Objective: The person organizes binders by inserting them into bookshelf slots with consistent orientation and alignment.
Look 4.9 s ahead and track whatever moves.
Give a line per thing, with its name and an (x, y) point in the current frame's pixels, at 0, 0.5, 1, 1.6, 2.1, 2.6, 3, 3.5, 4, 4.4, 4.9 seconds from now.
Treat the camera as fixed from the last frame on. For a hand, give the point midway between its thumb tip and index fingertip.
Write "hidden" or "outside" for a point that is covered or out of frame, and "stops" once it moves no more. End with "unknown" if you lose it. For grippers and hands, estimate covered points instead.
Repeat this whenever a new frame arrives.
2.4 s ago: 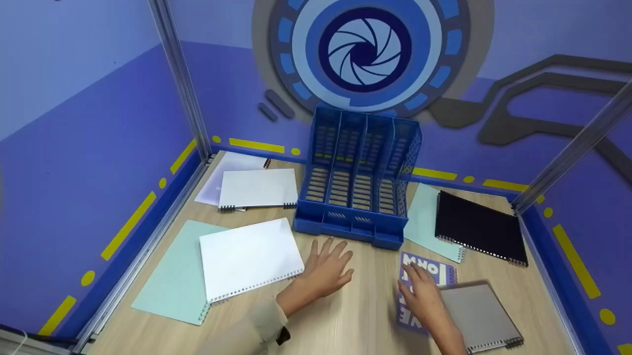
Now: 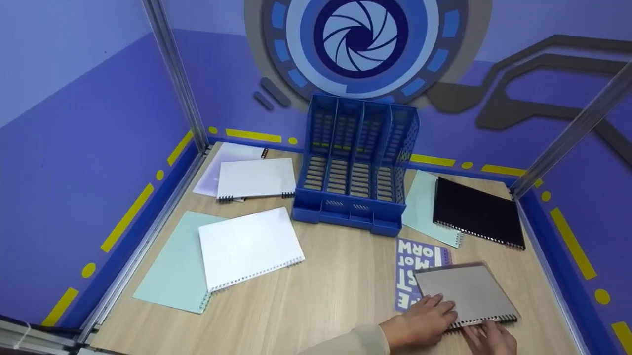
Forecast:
gray spiral notebook: (465, 294) (462, 288) (461, 286) (462, 282) (471, 259) (463, 248) (466, 241) (468, 237) (463, 230) (459, 227) (448, 213)
left hand: (453, 327) (445, 312) (441, 311) (441, 301) (437, 288) (422, 275) (366, 236) (306, 201) (299, 204) stops
right hand: (491, 328) (474, 314) (473, 307) (477, 296) (481, 280) (470, 268) (471, 263) (472, 261) (465, 257) (458, 255) (447, 240)

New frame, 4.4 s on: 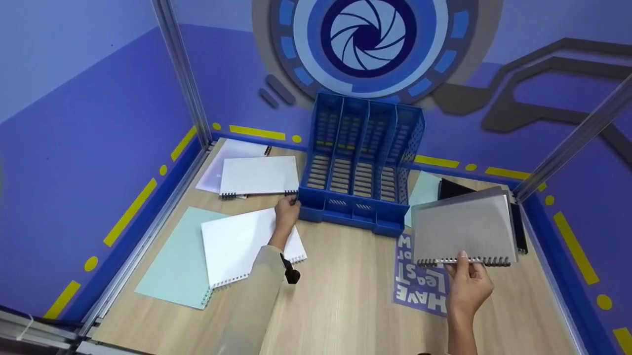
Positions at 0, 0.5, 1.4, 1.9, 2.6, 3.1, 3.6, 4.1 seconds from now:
gray spiral notebook: (463, 229) (452, 215) (424, 176) (417, 169) (413, 172) (425, 166) (412, 165) (403, 166)
right hand: (462, 258) (451, 242) (426, 200) (421, 189) (415, 185) (423, 186) (412, 188) (401, 186)

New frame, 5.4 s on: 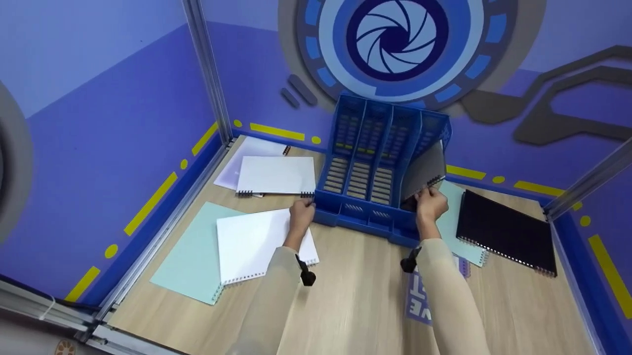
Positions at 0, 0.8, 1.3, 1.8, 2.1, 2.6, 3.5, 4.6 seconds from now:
purple notebook with white lettering: (420, 289) (420, 289) (420, 289) (420, 289) (420, 289) (420, 289) (420, 289) (433, 289)
left hand: (318, 205) (318, 206) (319, 205) (318, 205) (319, 207) (319, 208) (394, 275) (445, 327)
right hand: (424, 190) (424, 181) (433, 192) (467, 261) (481, 293) (478, 302) (478, 318) (468, 319)

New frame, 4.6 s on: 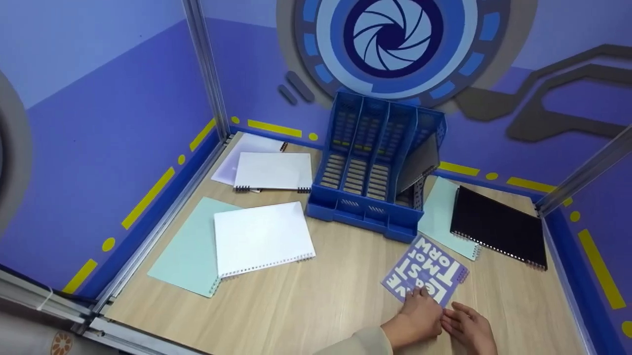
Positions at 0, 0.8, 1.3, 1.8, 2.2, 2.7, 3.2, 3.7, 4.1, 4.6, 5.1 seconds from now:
purple notebook with white lettering: (426, 274) (428, 278) (430, 281) (441, 270) (464, 255) (468, 251) (478, 246) (471, 244) (466, 243) (462, 234) (459, 223)
left hand: (438, 319) (424, 321) (421, 323) (428, 309) (436, 291) (405, 254) (336, 207) (311, 197) (315, 199) (314, 205) (314, 206)
right hand: (460, 311) (452, 297) (452, 296) (460, 286) (476, 273) (484, 272) (486, 268) (483, 265) (477, 264) (472, 257) (466, 247)

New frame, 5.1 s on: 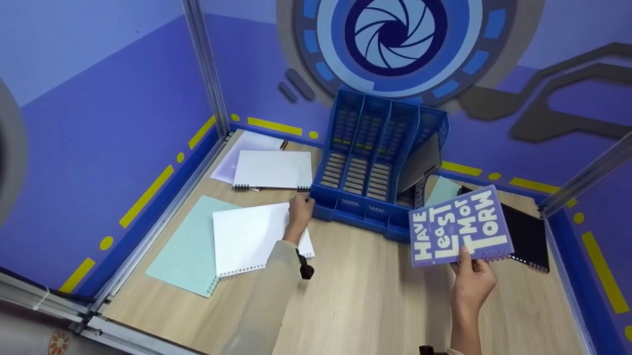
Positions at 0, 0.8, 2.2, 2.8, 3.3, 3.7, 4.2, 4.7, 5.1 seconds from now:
purple notebook with white lettering: (460, 228) (447, 214) (444, 172) (433, 167) (426, 167) (422, 167) (417, 168) (413, 168) (419, 167)
right hand: (467, 249) (455, 236) (447, 194) (435, 190) (427, 188) (420, 187) (415, 186) (409, 191) (417, 193)

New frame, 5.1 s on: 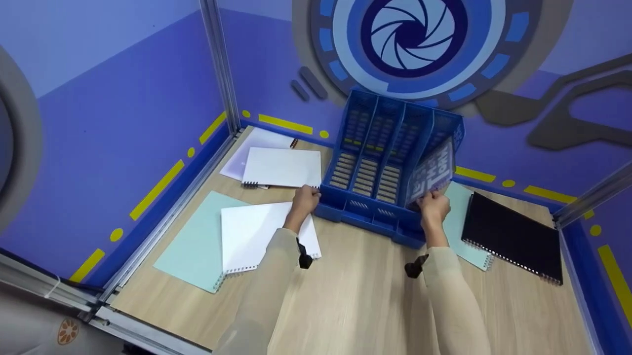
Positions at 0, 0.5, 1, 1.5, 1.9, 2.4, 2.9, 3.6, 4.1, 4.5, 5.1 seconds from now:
left hand: (322, 201) (323, 199) (323, 199) (322, 199) (319, 200) (283, 243) (261, 265) (252, 267) (252, 261) stops
right hand: (428, 198) (424, 192) (429, 189) (426, 192) (411, 202) (383, 241) (359, 261) (346, 267) (321, 264) (317, 259) (309, 251)

